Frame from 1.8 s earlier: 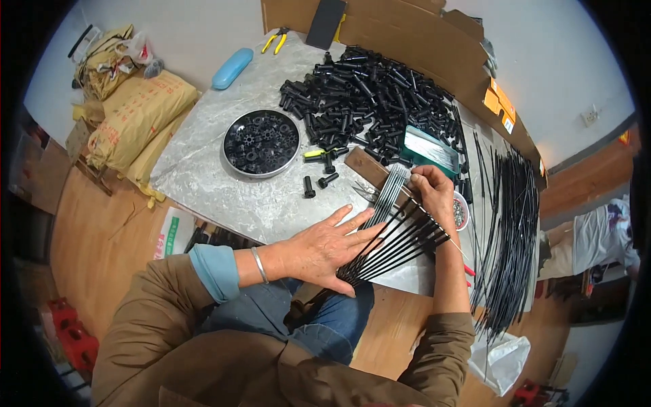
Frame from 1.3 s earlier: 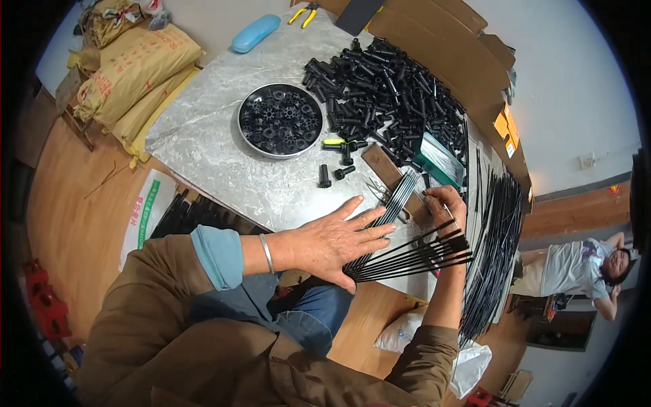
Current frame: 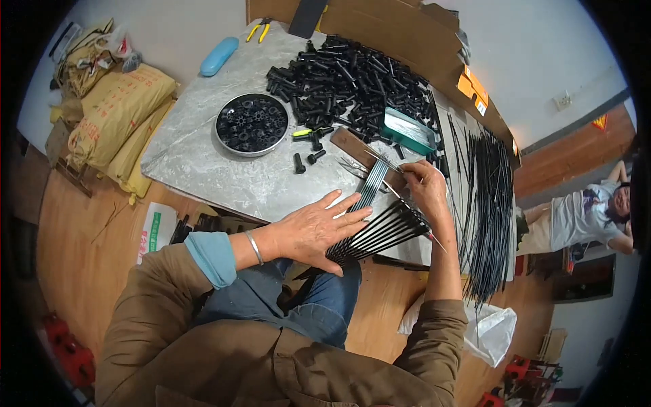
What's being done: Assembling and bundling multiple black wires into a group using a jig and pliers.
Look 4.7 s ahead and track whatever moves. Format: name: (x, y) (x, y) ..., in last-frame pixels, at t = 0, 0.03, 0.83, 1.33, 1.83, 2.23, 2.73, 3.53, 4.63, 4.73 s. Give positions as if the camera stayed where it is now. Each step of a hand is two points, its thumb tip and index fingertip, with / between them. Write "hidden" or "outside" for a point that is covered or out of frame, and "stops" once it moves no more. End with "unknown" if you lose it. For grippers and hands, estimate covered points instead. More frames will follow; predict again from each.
bundle of black umbrella ribs: (364, 236) (362, 237) (345, 230) (345, 230) (345, 230) (346, 230) (347, 232) (343, 212) (295, 266) (294, 290)
left hand: (339, 271)/(365, 222) (338, 271)/(365, 222) (335, 275)/(366, 224) (335, 275)/(366, 225) (336, 275)/(368, 224) (336, 275)/(367, 225) (336, 273)/(366, 223) (334, 270)/(365, 223) (274, 253)/(265, 255) (285, 300)/(278, 288)
right hand: (409, 170)/(405, 165) (410, 173)/(406, 168) (410, 178)/(405, 172) (410, 179)/(405, 173) (406, 174)/(404, 168) (403, 169)/(400, 165) (396, 163)/(395, 158) (365, 178)/(368, 161) (306, 305)/(300, 307) (304, 312)/(300, 315)

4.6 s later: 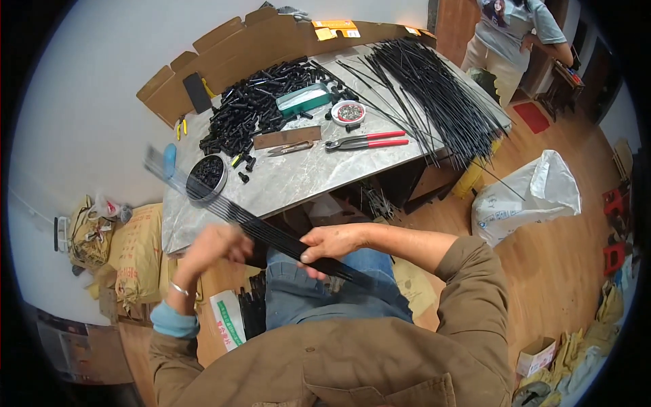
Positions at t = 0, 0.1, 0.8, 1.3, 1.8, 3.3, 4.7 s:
bundle of black umbrella ribs: (273, 236) (288, 256) (299, 228) (305, 212) (322, 243) (323, 285) (323, 261)
thin silver tie wire: hidden hidden hidden hidden (314, 217) (310, 230) (322, 218)
left hand: (239, 229)/(245, 239) (275, 261)/(271, 259) (306, 276)/(301, 283) (300, 227)/(312, 231) (306, 236)/(319, 234) (303, 235)/(322, 229) (249, 100)/(246, 104)
right hand: (302, 261)/(303, 268) (316, 273)/(319, 279) (301, 313)/(299, 305) (315, 283)/(317, 278) (334, 315)/(333, 309) (335, 224)/(339, 223) (315, 238)/(312, 242)

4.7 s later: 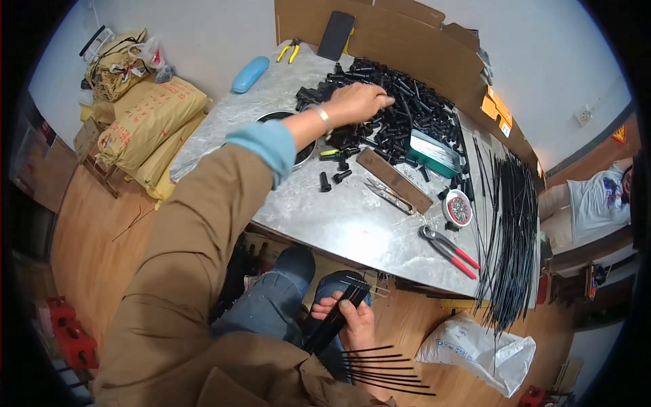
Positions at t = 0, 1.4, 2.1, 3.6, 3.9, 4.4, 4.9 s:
bundle of black umbrella ribs: (334, 324) (332, 332) (312, 348) (321, 346) (321, 344) (325, 347) (326, 348)
thin silver tie wire: (364, 285) (367, 295) (360, 303) (377, 316) (378, 317) (376, 319) (375, 323)
black plastic umbrella runner: hidden (344, 237) (325, 266) (325, 293) (326, 298) (329, 298) (333, 302)
left hand: (395, 104)/(383, 100) (356, 258)/(361, 245) (340, 278)/(344, 270) (346, 314)/(348, 308) (347, 317)/(352, 313) (349, 319)/(353, 313) (353, 323)/(354, 318)
right hand: (345, 300)/(336, 295) (344, 306)/(332, 309) (336, 313)/(329, 308) (337, 315)/(333, 300) (334, 316)/(333, 304) (400, 328)/(394, 318) (402, 329)/(387, 323)

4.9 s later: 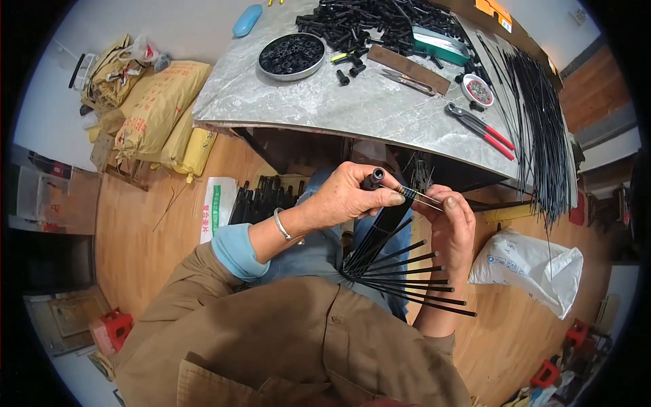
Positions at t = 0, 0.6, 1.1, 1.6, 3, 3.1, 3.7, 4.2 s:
thin silver tie wire: (421, 196) (417, 193) (397, 178) (403, 181) stops
black plastic umbrella runner: (373, 180) (370, 178) (333, 159) (337, 183) (356, 142) stops
left hand: (398, 199)/(398, 196) (396, 196)/(396, 195) (355, 151)/(356, 162) (361, 187)/(372, 183) (380, 149)/(387, 147) stops
right hand: (450, 200)/(434, 196) (396, 223)/(398, 199) (375, 195)/(365, 191) stops

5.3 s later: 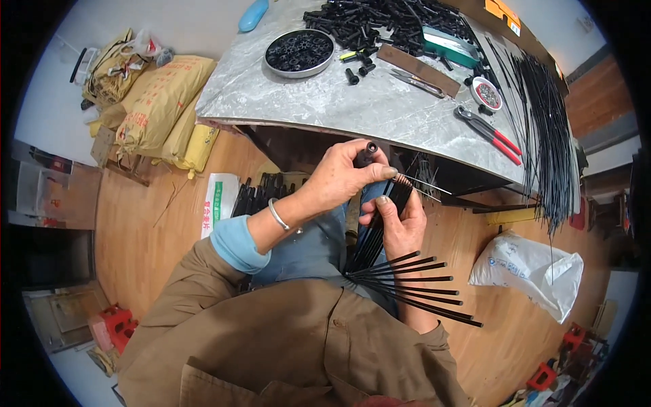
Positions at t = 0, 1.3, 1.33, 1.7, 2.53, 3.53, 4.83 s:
thin silver tie wire: (421, 183) (405, 177) (406, 178) (402, 177) stops
black plastic umbrella runner: (366, 156) (358, 163) (357, 165) (355, 165) (341, 138) (398, 147) (398, 161)
left hand: (389, 169)/(385, 169) (381, 184)/(386, 170) (381, 184)/(387, 170) (381, 179)/(386, 170) (362, 131)/(377, 152) (400, 143)/(409, 154) (389, 187)/(399, 170)
right hand: (382, 196)/(385, 180) (379, 199)/(372, 196) (379, 200)/(371, 197) (377, 201)/(367, 200) (376, 193)/(387, 174) (383, 190)/(385, 185) (382, 200)/(379, 195)

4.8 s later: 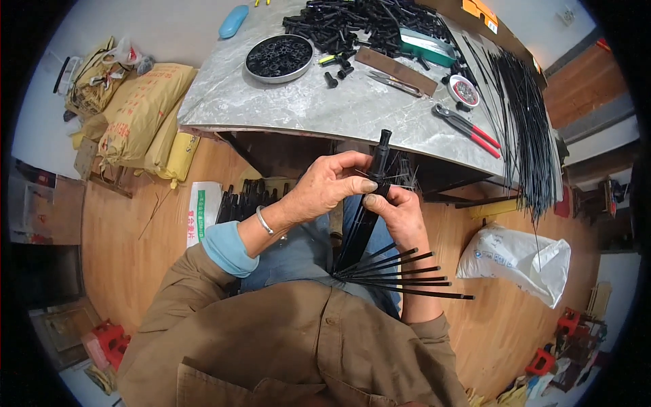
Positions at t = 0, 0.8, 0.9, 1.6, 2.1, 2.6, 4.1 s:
bundle of black umbrella ribs: (358, 232) (365, 230) (366, 228) (351, 215) (353, 217) (346, 218) (346, 218)
thin silver tie wire: (382, 178) (385, 174) (390, 172) (386, 163) (379, 169) (371, 167) (373, 170)
black plastic umbrella runner: (380, 160) (387, 155) (389, 154) (375, 138) (377, 145) (364, 141) (367, 142)
left hand: (373, 186)/(382, 169) (371, 172)/(376, 148) (361, 195)/(385, 157) (372, 164)/(369, 150) (371, 176)/(370, 157) (359, 172)/(360, 153) (363, 171)/(364, 156)
right hand: (366, 199)/(363, 195) (375, 189)/(368, 179) (375, 185)/(370, 179) (363, 171)/(373, 155) (364, 186)/(361, 186) (351, 183)/(353, 190) (355, 182)/(357, 192)

